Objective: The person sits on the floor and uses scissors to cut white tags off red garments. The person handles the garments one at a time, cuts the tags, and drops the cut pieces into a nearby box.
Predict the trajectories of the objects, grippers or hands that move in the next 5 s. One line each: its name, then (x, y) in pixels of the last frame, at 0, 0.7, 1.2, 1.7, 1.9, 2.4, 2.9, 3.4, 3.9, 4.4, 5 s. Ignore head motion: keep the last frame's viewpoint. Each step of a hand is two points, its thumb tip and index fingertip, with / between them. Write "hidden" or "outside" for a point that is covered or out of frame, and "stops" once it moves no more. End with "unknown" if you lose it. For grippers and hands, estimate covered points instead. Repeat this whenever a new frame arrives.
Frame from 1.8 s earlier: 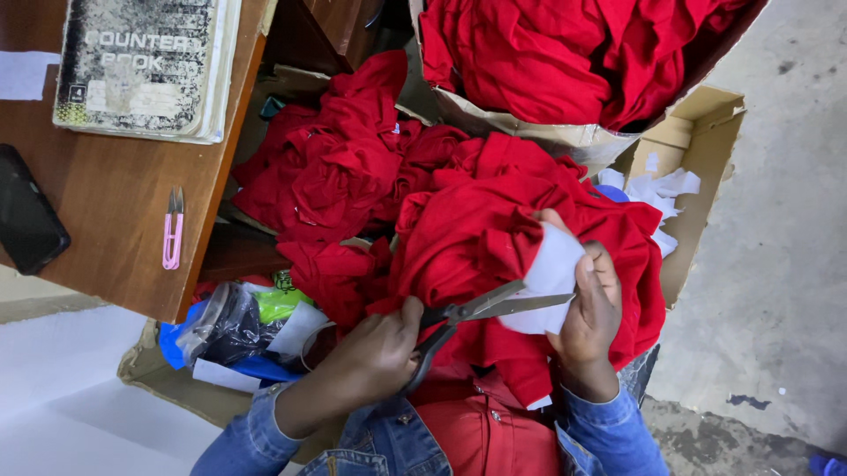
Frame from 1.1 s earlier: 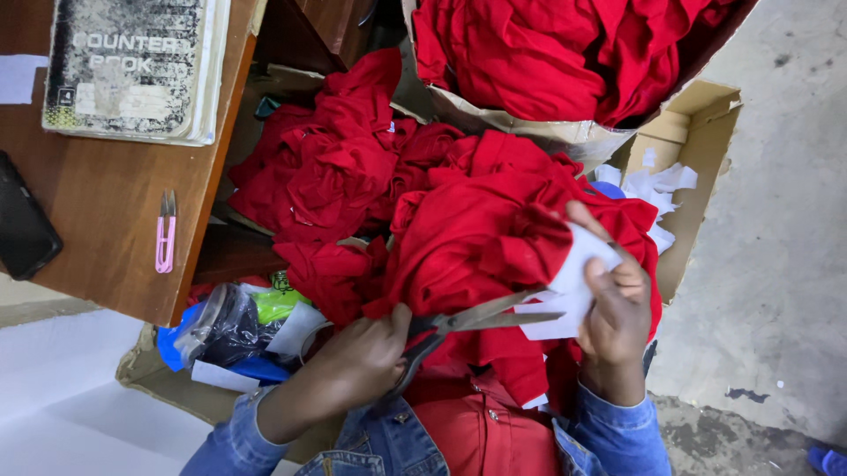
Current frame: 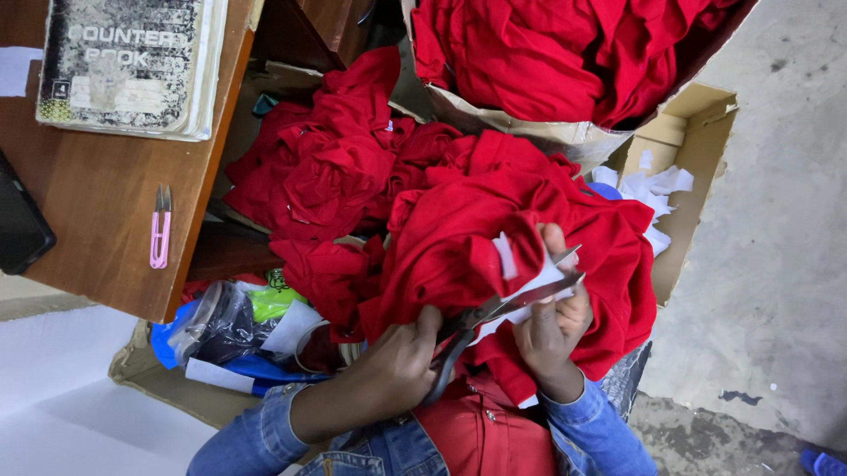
black-handled scissors: (476, 317) (464, 255) (545, 193) (310, 57) (199, 47) (378, 214) (391, 200) (348, 134) (318, 140) (360, 146) (501, 306)
red polo shirt: (470, 258) (479, 268) (497, 291) (410, 221) (339, 199) (378, 202) (365, 200) (343, 163) (338, 162) (323, 170) (323, 170)
red polo shirt: hidden hidden hidden hidden hidden (470, 263) (470, 263) (470, 263) (470, 263) (470, 263) (501, 266)
small white backing scrap: (532, 294) (512, 311) (648, 291) (593, 270) (546, 271) (530, 271) (525, 281) (534, 254) (576, 285) hidden hidden
left hand: (450, 359)/(438, 339) (472, 298)/(448, 272) (535, 251)/(516, 196) (283, 77)/(267, 78) (170, 73)/(166, 82) (409, 233)/(398, 216) (389, 227)/(383, 227) (337, 153)/(318, 142) (326, 154)/(302, 155) (377, 186)/(365, 176) (496, 348)/(490, 301)
right hand: (546, 295)/(558, 251) (534, 303)/(547, 254) (680, 268)/(677, 233) (628, 255)/(625, 230) (569, 253)/(545, 216) (548, 247)/(528, 234) (526, 259)/(517, 267) (547, 230)/(537, 234) (598, 262)/(584, 264) (667, 251)/(656, 263) (538, 330)/(532, 309)

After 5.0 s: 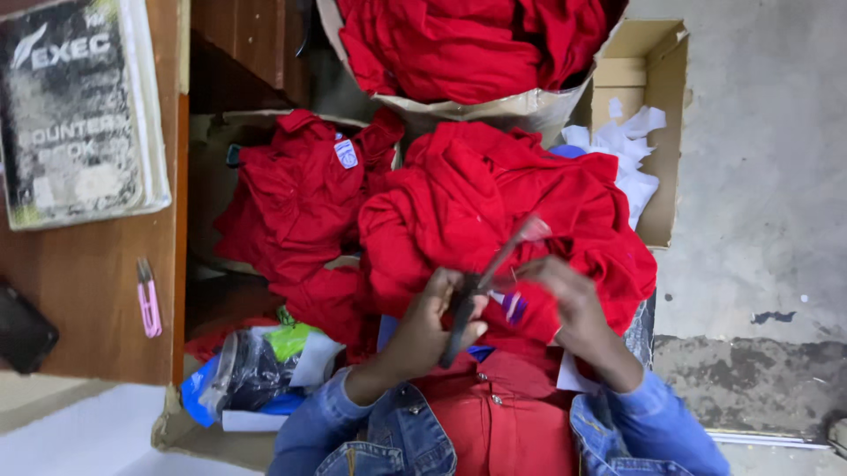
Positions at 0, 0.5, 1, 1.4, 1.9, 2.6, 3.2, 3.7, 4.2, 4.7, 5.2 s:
black-handled scissors: (482, 283) (414, 218) (465, 233) (443, 223) (388, 215) (417, 214) (442, 204) (379, 198) (361, 176) (430, 224) (413, 225)
red polo shirt: (476, 245) (485, 248) (492, 244) (497, 240) (489, 223) (482, 236) (464, 239) (471, 254) (470, 242) (463, 225) (455, 217)
white backing sheet: hidden (455, 292) (483, 312) (488, 302) (486, 270) (473, 293) (543, 191) (480, 238) (517, 235) (518, 221) (494, 192)
left hand: (486, 325)/(471, 281) (451, 292)/(441, 255) (483, 309)/(479, 265) (467, 299)/(462, 261) (459, 266)/(433, 217) (449, 264)/(446, 226) (486, 272)/(472, 232) (432, 254)/(411, 231) (422, 225)/(395, 203) (489, 269)/(459, 235) (440, 274)/(415, 248)
right hand: (522, 297)/(512, 278) (547, 255)/(518, 227) (506, 276)/(493, 267) (525, 268)/(511, 270) (516, 294)/(538, 308) (496, 306)/(534, 319) (596, 208)/(579, 176) (587, 265)/(591, 264) (537, 253)/(540, 261) (515, 227)/(507, 249) (491, 186)/(480, 206)

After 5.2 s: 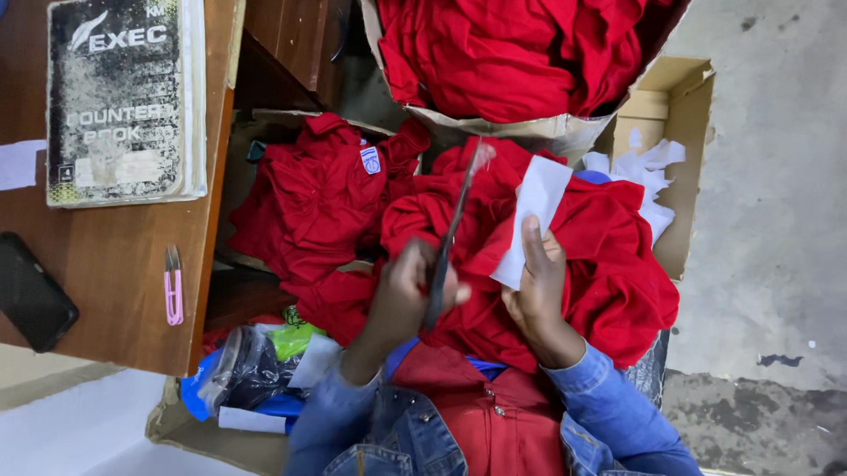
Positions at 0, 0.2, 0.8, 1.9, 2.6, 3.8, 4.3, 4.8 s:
black-handled scissors: (447, 242) (456, 321) (451, 342) (480, 298) (483, 288) (463, 323) (477, 307) (462, 294)
red polo shirt: (490, 238) (467, 241) (465, 243) (450, 239) (451, 237) (467, 236) (466, 239) (459, 230)
white backing sheet: (533, 218) (531, 205) (544, 193) (525, 226) (523, 246) (565, 237) (556, 256) (521, 267)
left hand: (470, 293)/(446, 265) (445, 371)/(438, 362) (431, 387)/(424, 369) (475, 351)/(460, 328) (483, 333)/(465, 316) (435, 361)/(432, 343) (446, 349)/(439, 329) (434, 331)/(427, 314)
right hand: (530, 211)/(517, 230) (534, 208)/(518, 225) (547, 196)/(531, 201) (517, 251)/(514, 249) (516, 272)/(516, 255) (575, 256)/(568, 221) (561, 285)/(552, 254) (527, 308)/(533, 252)

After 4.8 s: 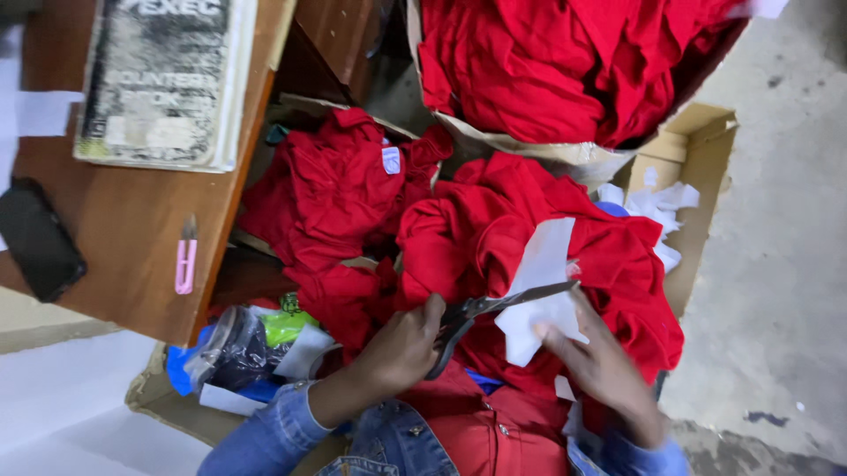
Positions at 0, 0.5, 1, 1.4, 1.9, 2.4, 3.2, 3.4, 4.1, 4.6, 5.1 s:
black-handled scissors: (474, 308) (470, 302) (463, 306) (461, 300) (455, 323) (464, 326) (453, 326) (449, 333) (392, 269) (505, 249) (509, 252)
red polo shirt: (483, 245) (467, 245) (455, 245) (465, 234) (464, 253) (475, 245) (486, 250) (488, 250) (495, 260) (512, 257) (503, 263)
white backing sheet: (540, 291) (512, 279) (502, 277) (489, 271) (498, 303) (508, 309) (511, 338) (513, 341) (548, 366) (544, 379) (542, 375)
left hand: (441, 341)/(436, 322) (446, 333)/(435, 323) (439, 338)/(428, 325) (438, 338)/(431, 321) (421, 366)/(418, 349) (427, 369)/(427, 352) (408, 353)/(409, 333) (387, 354)/(395, 335) (407, 330)/(404, 299) (526, 310)/(501, 287) (521, 309)/(497, 290)
right hand: (540, 332)/(553, 277) (368, 32)/(421, 27) outside (530, 252)/(533, 267) (505, 329)/(523, 342) (508, 340)/(537, 366) (583, 322)/(545, 330) (564, 303)/(539, 290) (552, 316)/(549, 310) (552, 328)/(549, 312) (537, 326)/(528, 337)

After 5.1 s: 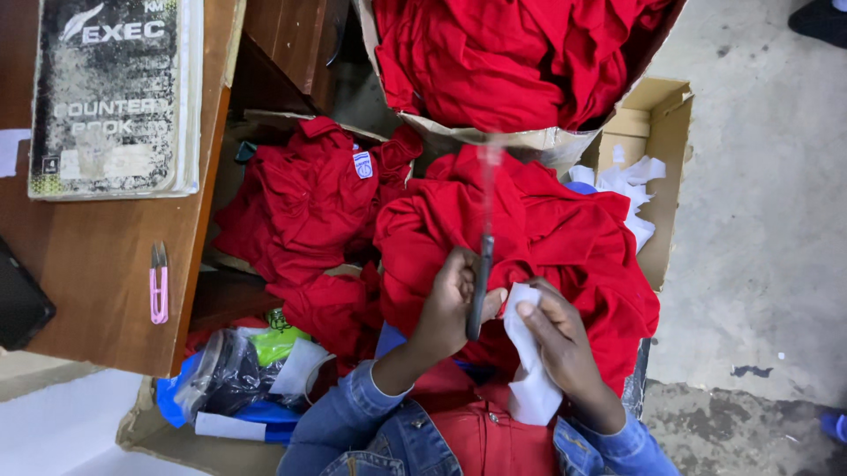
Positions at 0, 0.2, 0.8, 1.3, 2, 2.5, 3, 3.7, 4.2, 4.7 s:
black-handled scissors: (487, 241) (510, 256) (444, 347) (415, 372) (457, 336) (461, 333) (455, 259) (399, 188) (406, 163) (365, 179)
red polo shirt: (483, 251) (476, 247) (480, 242) (467, 240) (446, 242) (450, 240) (474, 263) (501, 234) (526, 182) (401, 158)
white backing sheet: (529, 354) (531, 368) (535, 347) (537, 347) (514, 356) (514, 364) (613, 298) (672, 195) stops
left hand: (505, 294)/(480, 279) (508, 304)/(485, 284) (430, 378)/(421, 359) (388, 426)/(391, 384) (423, 382)/(419, 344) (429, 367)/(420, 352) (459, 309)/(446, 295) (453, 236)/(437, 211) (452, 222)/(435, 207) (355, 165)/(318, 160)
right hand: (521, 309)/(515, 321) (513, 311)/(505, 320) (545, 296)/(528, 295) (538, 288)/(525, 295) (517, 315)/(498, 313) (512, 322)/(498, 322) (676, 227)/(656, 219) (564, 246)/(570, 190) (517, 171)/(489, 160) (505, 203)/(494, 187)

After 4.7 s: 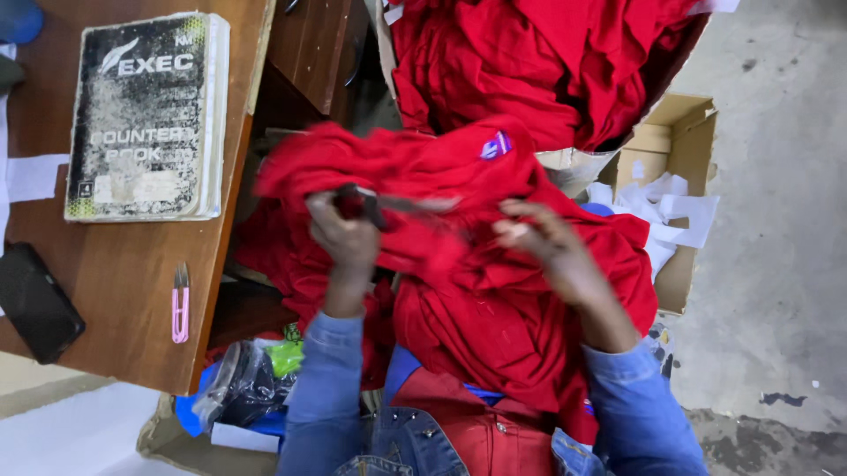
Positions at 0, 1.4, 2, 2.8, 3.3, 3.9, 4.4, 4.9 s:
black-handled scissors: (377, 204) (498, 225) (471, 211) (474, 241) (494, 232) (436, 240) (461, 245) (484, 253)
red polo shirt: (410, 192) (340, 220) stops
red polo shirt: (536, 324) (576, 304) (548, 294) (556, 270) (566, 273) (567, 266) (590, 274) (591, 272)
white backing sheet: hidden (594, 444) (465, 361) (504, 367) (539, 344) (510, 284) (535, 287) (530, 278)
left hand: (367, 190)/(332, 185) (507, 274)/(486, 261) (488, 244)/(467, 225) (499, 308)/(487, 271) (512, 288)/(501, 260) (485, 298)/(463, 247) (494, 299)/(469, 281) (515, 324)/(498, 293)
right hand: (515, 230)/(504, 214) (593, 350)/(632, 301) (559, 233)/(592, 221) (497, 340)/(529, 258) (540, 284)/(525, 292) (546, 277)/(539, 270) (504, 354)/(528, 312) (527, 313)/(524, 317)

